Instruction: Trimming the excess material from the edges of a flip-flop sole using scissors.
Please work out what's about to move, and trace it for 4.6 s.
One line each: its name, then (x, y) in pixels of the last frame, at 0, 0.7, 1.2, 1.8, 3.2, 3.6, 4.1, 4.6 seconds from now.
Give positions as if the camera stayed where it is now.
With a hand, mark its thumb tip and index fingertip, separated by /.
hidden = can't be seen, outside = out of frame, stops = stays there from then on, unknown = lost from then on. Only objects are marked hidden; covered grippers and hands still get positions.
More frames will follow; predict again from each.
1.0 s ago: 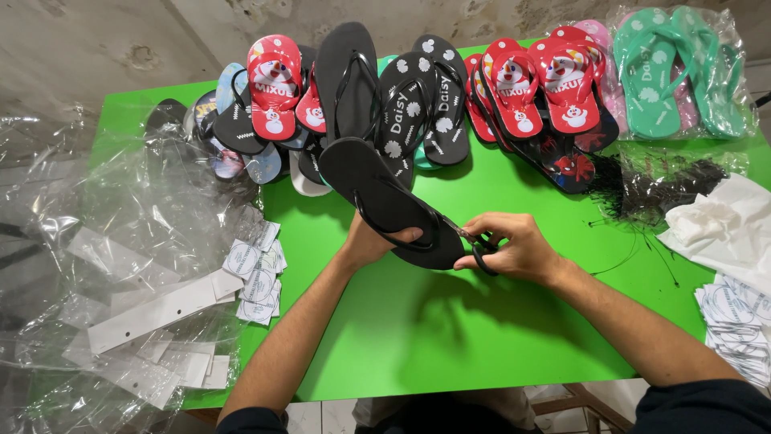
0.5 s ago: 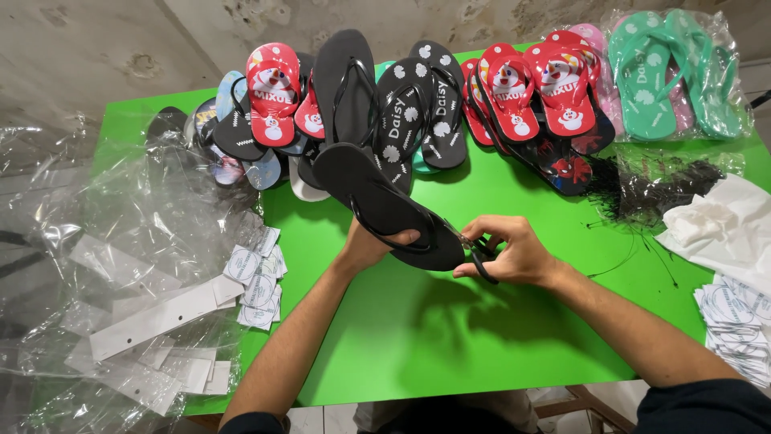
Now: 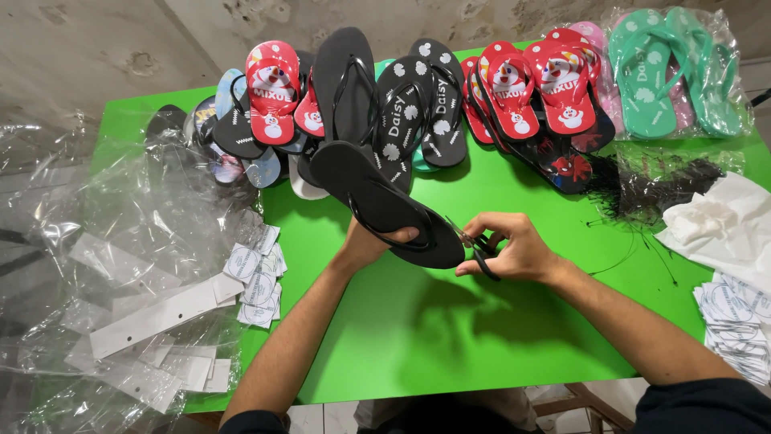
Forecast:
left hand: (419, 232)/(406, 212) (423, 238)/(407, 213) (426, 240)/(411, 214) (425, 240)/(411, 223) stops

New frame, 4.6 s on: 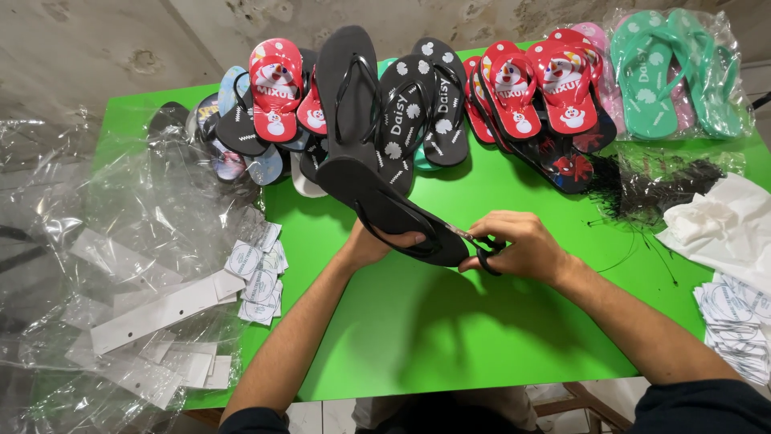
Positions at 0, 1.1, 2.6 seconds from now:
left hand: (427, 235)/(416, 226) (428, 237)/(415, 215) (413, 229)/(412, 206)

